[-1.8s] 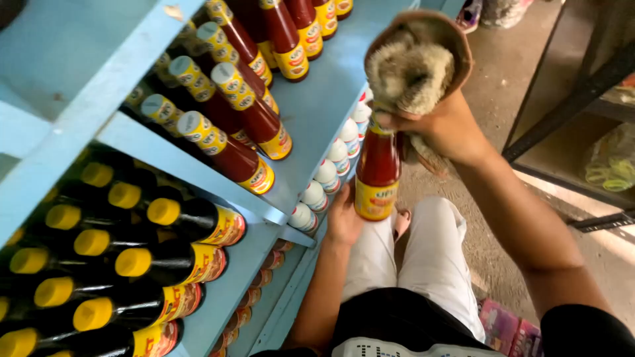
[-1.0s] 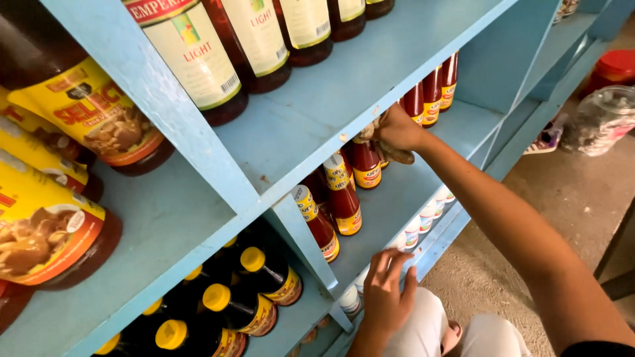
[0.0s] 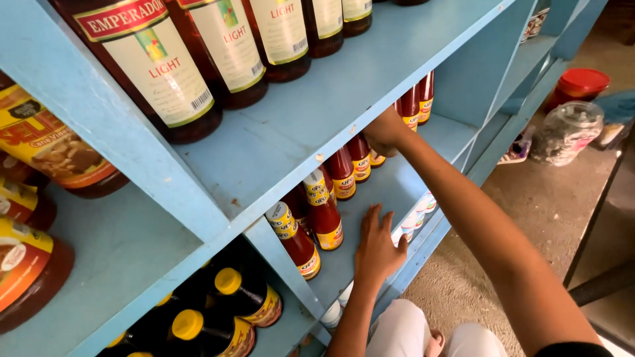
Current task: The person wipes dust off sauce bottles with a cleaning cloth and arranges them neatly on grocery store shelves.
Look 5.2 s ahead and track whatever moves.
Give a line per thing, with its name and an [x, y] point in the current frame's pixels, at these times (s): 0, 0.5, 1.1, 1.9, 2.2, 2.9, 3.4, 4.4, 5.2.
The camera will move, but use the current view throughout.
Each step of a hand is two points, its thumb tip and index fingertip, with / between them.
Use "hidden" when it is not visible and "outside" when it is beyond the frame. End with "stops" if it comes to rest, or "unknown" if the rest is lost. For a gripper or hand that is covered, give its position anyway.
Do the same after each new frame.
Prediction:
brown cleaning cloth: [391, 146] [415, 134] [628, 248] [538, 306] [593, 282] [536, 345] [590, 296] [474, 330] [474, 317]
red ketchup bottle with yellow label: [375, 152] [381, 168] [480, 288] [474, 324] outside [487, 307] outside [451, 272] [436, 271]
left hand: [404, 237]/[389, 213] [393, 226]/[375, 200] [488, 353]/[475, 306] outside/[465, 308] outside [470, 315]/[483, 309] [463, 331]/outside [450, 272]/[475, 295] [445, 267]/[463, 281]
right hand: [355, 117]/[352, 101] [403, 147]/[416, 111] [579, 262]/[579, 218] [476, 312]/[499, 297] [582, 313]/[574, 279] [465, 341]/[477, 321] [528, 295]/[543, 277] [462, 347]/[514, 327] [451, 347]/[476, 332]

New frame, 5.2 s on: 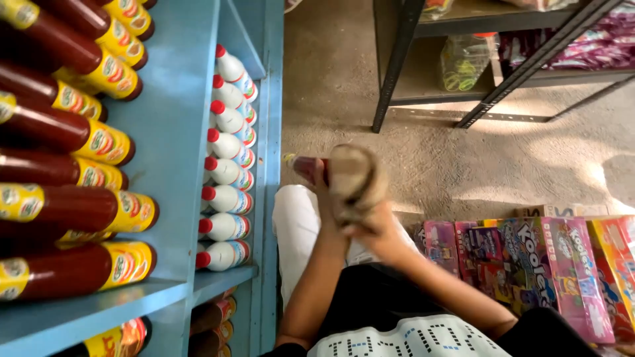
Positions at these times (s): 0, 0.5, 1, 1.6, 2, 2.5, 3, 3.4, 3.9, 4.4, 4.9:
brown cleaning cloth: [355, 186] [398, 171] [421, 138] [423, 156] [443, 132] [414, 178] [402, 202] [397, 143] [405, 143] [355, 171] [359, 188]
red ketchup bottle with yellow label: [311, 170] [350, 187] [391, 219] [383, 214] [394, 209] [382, 185] [378, 188] [380, 204] [379, 208] [375, 209] [386, 224]
left hand: [314, 162]/[336, 161] [349, 180]/[357, 173] [378, 212]/[408, 223] [378, 198]/[391, 196] [371, 202]/[397, 200] [385, 196]/[384, 182] [383, 203]/[378, 181] [387, 218]/[381, 193] [389, 222]/[376, 194] [390, 228]/[359, 187] [391, 241]/[388, 211]
right hand: [354, 221]/[363, 197] [392, 193]/[417, 171] [422, 146]/[408, 145] [390, 177]/[399, 158] [422, 141]/[423, 130] [407, 184]/[388, 176] [392, 201]/[373, 199] [413, 157]/[401, 153] [450, 183]/[417, 186] [395, 181]/[381, 164] [434, 193]/[390, 169]

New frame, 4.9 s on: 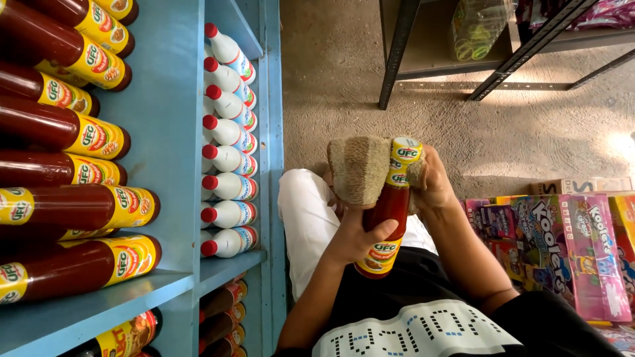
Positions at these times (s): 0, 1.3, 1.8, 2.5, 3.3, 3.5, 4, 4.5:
brown cleaning cloth: [359, 171] [368, 174] [365, 162] [373, 166] [373, 164] [370, 155] [372, 164] [369, 162]
left hand: [392, 226]/[390, 194] [403, 232]/[393, 204] [397, 223]/[370, 184] [406, 232]/[373, 186] [405, 228]/[376, 186] [402, 224]/[367, 184] [403, 226]/[373, 191] [404, 223]/[368, 184]
right hand: [438, 175]/[392, 150] [442, 187]/[397, 156] [408, 175]/[391, 151] [435, 193]/[400, 150] [435, 187]/[400, 145] [430, 185]/[401, 142] [440, 189]/[400, 143] [412, 180]/[398, 146]

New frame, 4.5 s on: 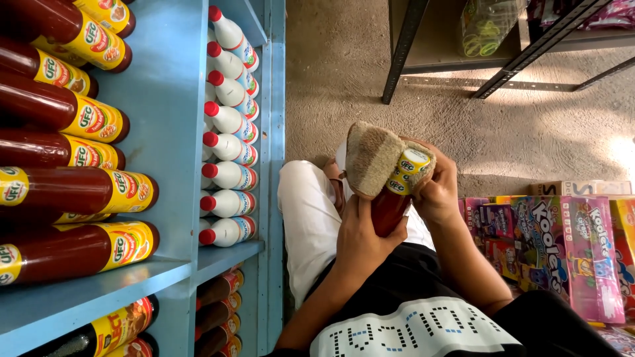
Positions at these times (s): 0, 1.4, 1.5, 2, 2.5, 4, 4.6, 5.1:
brown cleaning cloth: [373, 159] [380, 208] [383, 196] [258, 124] [273, 128] [197, 52] [263, 99] [404, 134]
red ketchup bottle with yellow label: [391, 205] [8, 209] [17, 137] [55, 65] [42, 72] outside stops
red ketchup bottle with yellow label: [63, 23] [63, 23] [63, 23] hidden hidden hidden [203, 86] [323, 192]
left hand: [406, 222]/[372, 181] [240, 87]/[190, 73] [201, 62]/[152, 51] [168, 45]/[119, 37] [203, 95]/[147, 81] [225, 141]/[216, 134] [220, 144]/[202, 134] [356, 212]/[342, 170]
right hand: [416, 179]/[404, 144] [366, 183]/[355, 167] [367, 171]/[357, 153] [204, 102]/[189, 42] [197, 92]/[180, 56] [136, 6]/outside [232, 54]/[226, 29] [443, 54]/[421, 54]

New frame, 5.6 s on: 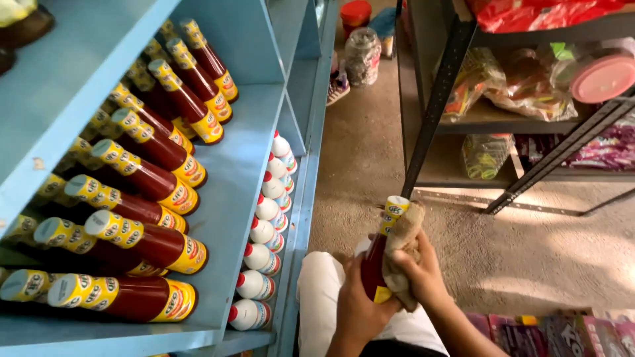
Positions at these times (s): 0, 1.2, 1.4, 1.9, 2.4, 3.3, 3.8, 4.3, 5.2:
brown cleaning cloth: [402, 253] [438, 241] [437, 242] [425, 244] [435, 257] [396, 262] [415, 222] [381, 264] [388, 249]
red ketchup bottle with yellow label: [380, 256] [405, 291] [410, 302] [396, 255] [404, 258] [377, 233] [393, 267] [372, 225] [376, 259]
left hand: [410, 296]/[383, 258] [412, 325]/[400, 292] [410, 324]/[405, 286] [408, 292]/[397, 268] [407, 285]/[392, 266] [374, 255]/[367, 247] [393, 276]/[388, 260] [357, 244]/[367, 239] [365, 264]/[374, 257]
right hand: [402, 244]/[393, 217] [429, 239]/[423, 216] [452, 252]/[434, 229] [417, 240]/[407, 205] [422, 240]/[423, 214] [387, 266]/[402, 228] [407, 212]/[405, 187] [372, 268]/[396, 228] [382, 245]/[393, 218]

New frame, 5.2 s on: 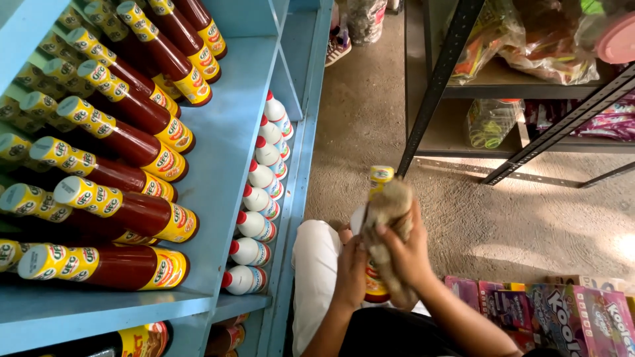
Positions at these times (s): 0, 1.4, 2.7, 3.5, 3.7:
brown cleaning cloth: [389, 228] [390, 262] hidden [391, 270] [393, 251]
red ketchup bottle with yellow label: [376, 238] [354, 235] [383, 272] [350, 203] [350, 201]
left hand: [365, 243]/[374, 236] [354, 252]/[355, 229] [384, 295]/[374, 283] [340, 171]/[348, 154] [343, 161]/[342, 159]
right hand: [383, 225]/[396, 196] [385, 265]/[391, 229] unknown

